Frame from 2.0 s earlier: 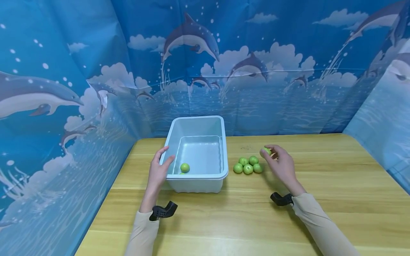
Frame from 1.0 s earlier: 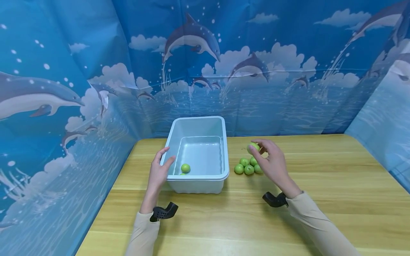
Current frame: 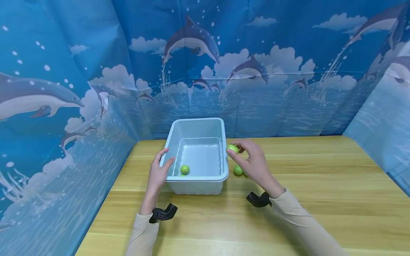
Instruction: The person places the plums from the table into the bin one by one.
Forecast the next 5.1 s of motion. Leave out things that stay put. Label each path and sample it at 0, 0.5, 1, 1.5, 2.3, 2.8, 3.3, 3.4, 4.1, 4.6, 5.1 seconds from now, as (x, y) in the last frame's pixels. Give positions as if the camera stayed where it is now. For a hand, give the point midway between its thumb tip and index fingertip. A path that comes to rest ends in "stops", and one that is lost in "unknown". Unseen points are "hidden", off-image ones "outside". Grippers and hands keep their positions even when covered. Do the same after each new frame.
green plum: (233, 149) (221, 154) (215, 158) (214, 159) (197, 172) (197, 172) hidden hidden hidden hidden hidden
right hand: (235, 148) (224, 152) (216, 158) (216, 159) (245, 152) (257, 155) (261, 162) (262, 164) (263, 168) stops

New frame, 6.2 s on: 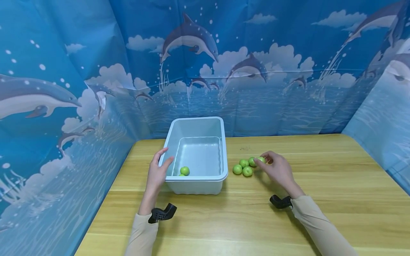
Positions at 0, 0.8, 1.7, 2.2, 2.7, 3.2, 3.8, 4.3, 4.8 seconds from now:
green plum: (261, 161) (257, 154) (247, 152) (240, 149) (226, 148) (221, 149) (217, 150) (194, 147) (194, 147)
right hand: (264, 159) (260, 152) (250, 151) (241, 149) (228, 149) (223, 150) (220, 152) (221, 151) (233, 147)

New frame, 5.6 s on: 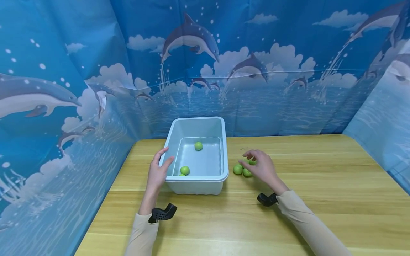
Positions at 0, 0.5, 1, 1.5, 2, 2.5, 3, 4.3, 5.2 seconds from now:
green plum: (247, 172) (248, 171) (249, 170) (249, 171) (249, 172) (249, 173) (250, 172) (251, 168) (251, 164)
right hand: (248, 160) (252, 167) (252, 168) (252, 170) (253, 171) (253, 172) (253, 171) (254, 167) (254, 163)

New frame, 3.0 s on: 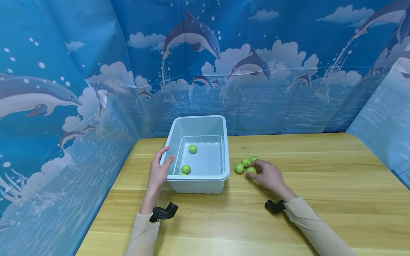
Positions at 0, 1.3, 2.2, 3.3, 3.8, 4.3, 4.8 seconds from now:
green plum: (251, 171) (252, 167) (253, 163) (249, 159) (244, 160) (237, 159) (231, 159)
right hand: (255, 170) (255, 166) (256, 162) (252, 157) (248, 158) (242, 160) (236, 160)

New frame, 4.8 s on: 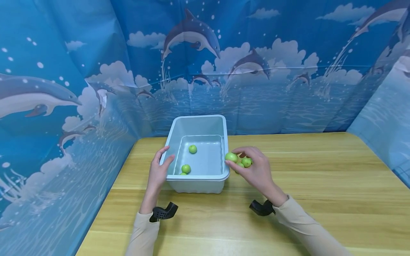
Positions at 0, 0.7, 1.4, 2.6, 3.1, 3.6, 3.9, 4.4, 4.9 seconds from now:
green plum: (231, 158) (221, 159) (208, 174) hidden hidden hidden hidden hidden hidden
green plum: (239, 168) (239, 168) hidden (239, 168) (239, 170) (240, 173) (240, 173) stops
right hand: (236, 159) (226, 160) (233, 156) (243, 166) (243, 169) (244, 173) (245, 174) stops

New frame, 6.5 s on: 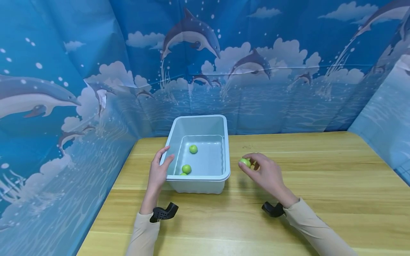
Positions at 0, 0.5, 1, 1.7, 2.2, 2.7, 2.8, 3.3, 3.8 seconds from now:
green plum: (245, 164) (245, 160) (242, 158) (228, 156) (222, 156) (218, 157) (217, 157) (214, 157) (211, 171)
right hand: (248, 162) (248, 158) (246, 156) (233, 156) (227, 156) (223, 158) stops

